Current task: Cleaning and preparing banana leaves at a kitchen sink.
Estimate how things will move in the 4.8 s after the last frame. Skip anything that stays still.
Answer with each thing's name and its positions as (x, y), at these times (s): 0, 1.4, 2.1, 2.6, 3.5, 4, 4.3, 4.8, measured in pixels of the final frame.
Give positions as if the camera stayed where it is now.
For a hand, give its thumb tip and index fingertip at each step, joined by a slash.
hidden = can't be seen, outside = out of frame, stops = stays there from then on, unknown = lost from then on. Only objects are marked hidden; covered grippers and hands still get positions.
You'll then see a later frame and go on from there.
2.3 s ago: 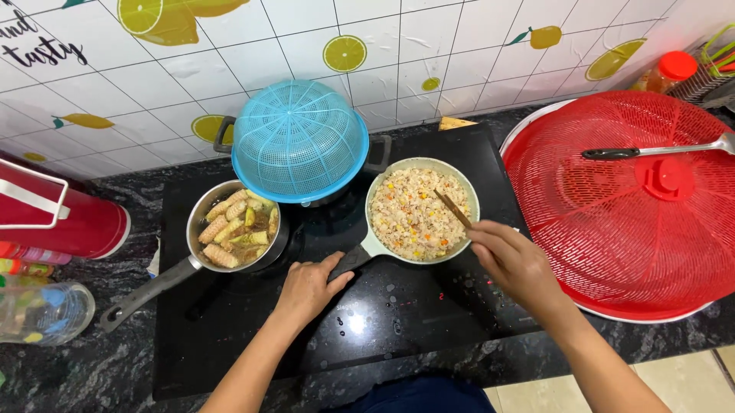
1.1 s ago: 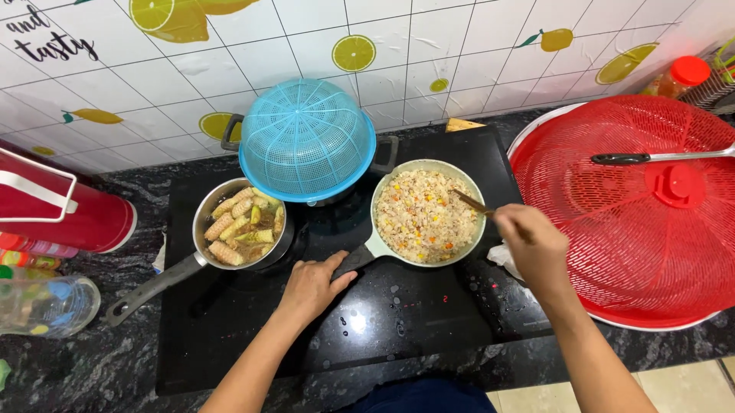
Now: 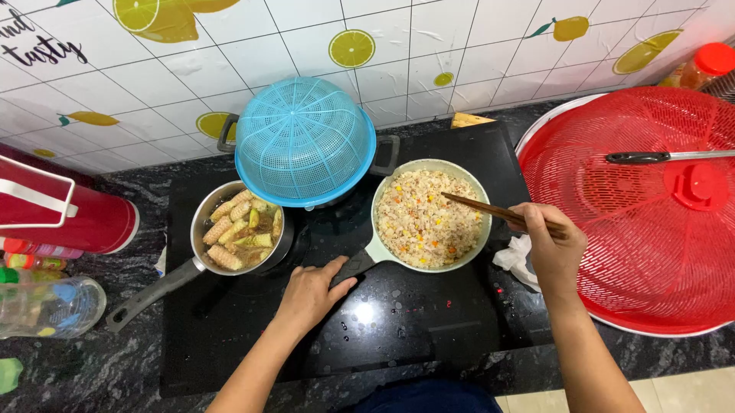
pair of brown wooden chopsticks: (503, 213) (496, 221) (516, 208) (504, 210) (495, 216) (460, 230) (448, 232) (511, 228)
right hand: (526, 210)/(518, 210) (517, 215)/(511, 213) (546, 197)/(531, 205) (527, 200)/(518, 202) (511, 212)/(502, 210) (465, 228)/(460, 223) (463, 233)/(457, 231) (527, 227)/(520, 223)

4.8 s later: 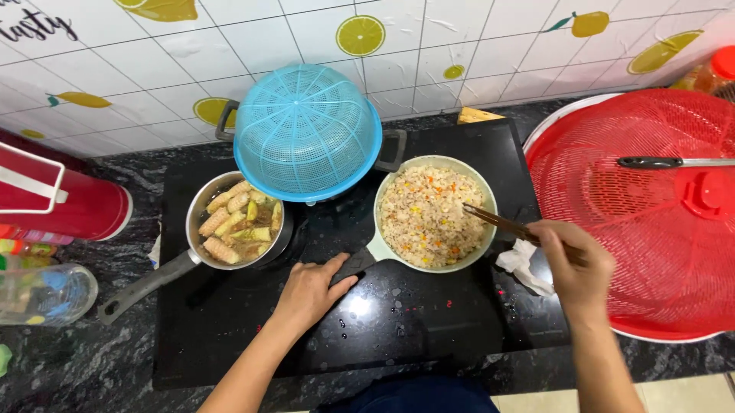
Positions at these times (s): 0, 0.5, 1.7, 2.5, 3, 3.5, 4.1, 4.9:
pair of brown wooden chopsticks: (519, 232) (476, 242) (478, 244) (478, 244) hidden hidden hidden hidden
left hand: (355, 282)/(344, 256) (355, 282)/(345, 256) (370, 297)/(370, 270) (634, 361)/(643, 342) outside outside outside outside
right hand: (536, 232)/(528, 228) (488, 245)/(482, 239) (550, 326)/(556, 307) (634, 293)/(621, 289) outside outside outside outside

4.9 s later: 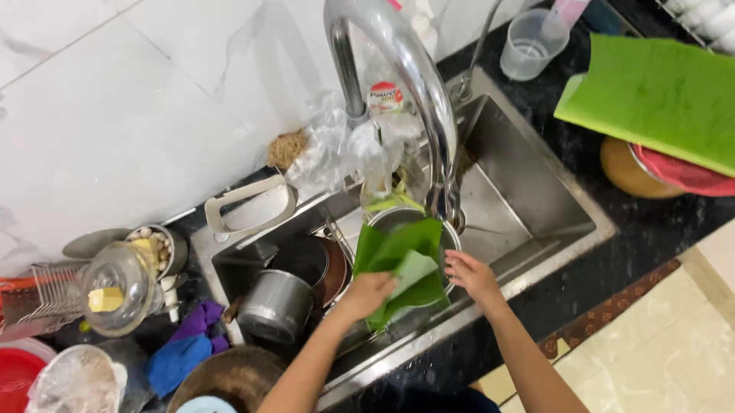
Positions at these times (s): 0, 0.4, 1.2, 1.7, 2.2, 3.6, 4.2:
cut green banana leaf piece: (411, 270) (378, 248) (392, 221) (395, 231) (405, 257) (387, 268) (373, 244)
left hand: (397, 279)/(394, 280) (353, 243)/(372, 242) (372, 226)/(383, 220) (369, 246)/(385, 237) (371, 246)/(388, 233) (368, 249)/(381, 236) (364, 263)/(370, 248)
right hand: (454, 257)/(448, 250) (402, 248)/(404, 236) (389, 245)/(391, 227) (378, 247)/(370, 223) (378, 243)/(376, 214) (373, 247)/(366, 220) (362, 268)/(353, 238)

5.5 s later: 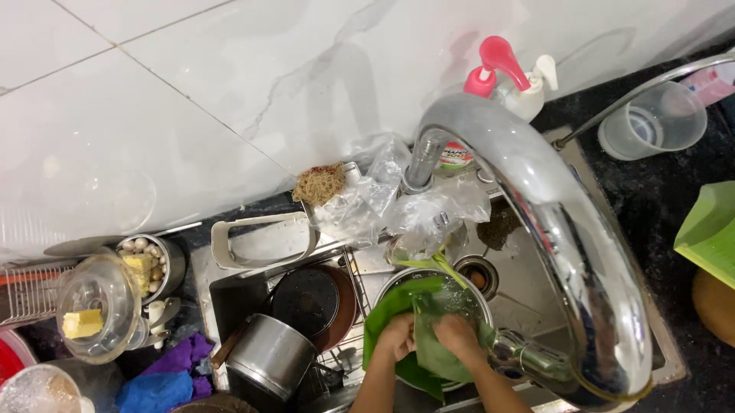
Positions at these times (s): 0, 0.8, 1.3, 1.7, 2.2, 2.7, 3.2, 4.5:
cut green banana leaf piece: (440, 333) (446, 356) (428, 337) (430, 337) (430, 346) (415, 338) (365, 391) (414, 324)
left hand: (418, 314)/(426, 318) (407, 313)/(433, 301) (393, 306)/(388, 289) (372, 334)/(361, 307) (358, 335)/(356, 308) (399, 344)/(413, 316) (377, 356)/(386, 317) (363, 278)/(349, 260)
right hand: (434, 322)/(436, 330) (429, 325)/(438, 298) (470, 337)/(474, 329) (450, 401)/(454, 370) (431, 375)/(425, 363) (411, 332)/(416, 297) (380, 363)/(385, 323) (453, 344)/(451, 331)

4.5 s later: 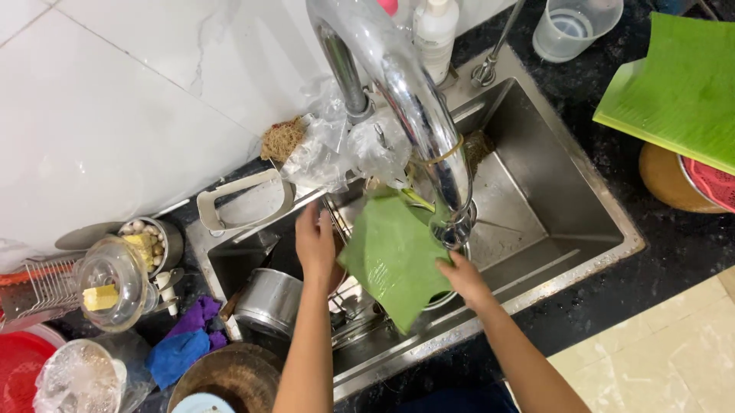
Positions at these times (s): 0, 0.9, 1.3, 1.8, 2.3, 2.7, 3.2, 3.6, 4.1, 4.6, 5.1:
cut green banana leaf piece: (396, 258) (401, 261) (381, 256) (394, 249) (403, 300) (394, 313) (374, 292) (385, 288) (350, 264) (353, 283) (348, 271)
left hand: (335, 218)/(321, 206) (369, 258)/(375, 263) (345, 241)/(370, 235) (354, 249)/(368, 240) (375, 264)/(388, 252) (355, 241)/(378, 221) (330, 249)/(350, 222) (351, 259)/(370, 249) (349, 271)/(367, 257) (354, 298)/(374, 277) (352, 292)/(366, 271)
right hand: (432, 267)/(432, 258) (412, 265)/(410, 258) (376, 270)/(381, 249) (352, 276)/(354, 244) (384, 229)/(389, 207) (366, 249)/(375, 218) (363, 257)/(365, 226) (407, 245)/(403, 235) (364, 260)/(378, 222) (359, 256)/(365, 221) (353, 286)/(351, 251)

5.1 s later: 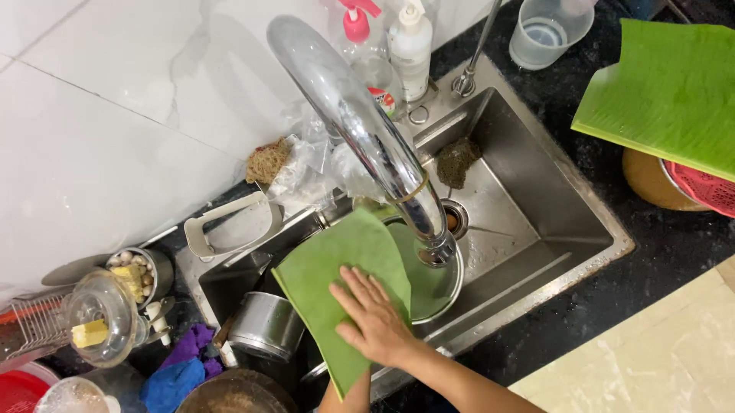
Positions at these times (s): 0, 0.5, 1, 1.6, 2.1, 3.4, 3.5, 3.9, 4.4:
cut green banana leaf piece: (345, 293) (405, 286) (416, 283) (420, 278) (388, 315) (419, 257) (420, 246) (441, 289) (436, 270)
cut green banana leaf piece: (430, 281) (418, 286) (412, 289) (414, 290) (375, 334) (417, 280) (416, 263) (440, 279) (476, 303)
left hand: (349, 313)/(363, 290) (379, 278)/(370, 262) (392, 268)/(388, 272) (396, 275)/(395, 280) (386, 291)/(385, 288) (405, 245)/(420, 238) (416, 250)/(431, 240) (425, 253)/(446, 255) (396, 245)/(416, 248)
right hand: (349, 309)/(346, 272) (383, 297)/(381, 268) (421, 286)/(417, 278) (423, 264)/(421, 257) (412, 273)/(394, 240) (414, 235)/(420, 205) (420, 249)/(429, 219) (436, 242)/(431, 252) (464, 261)/(457, 248)

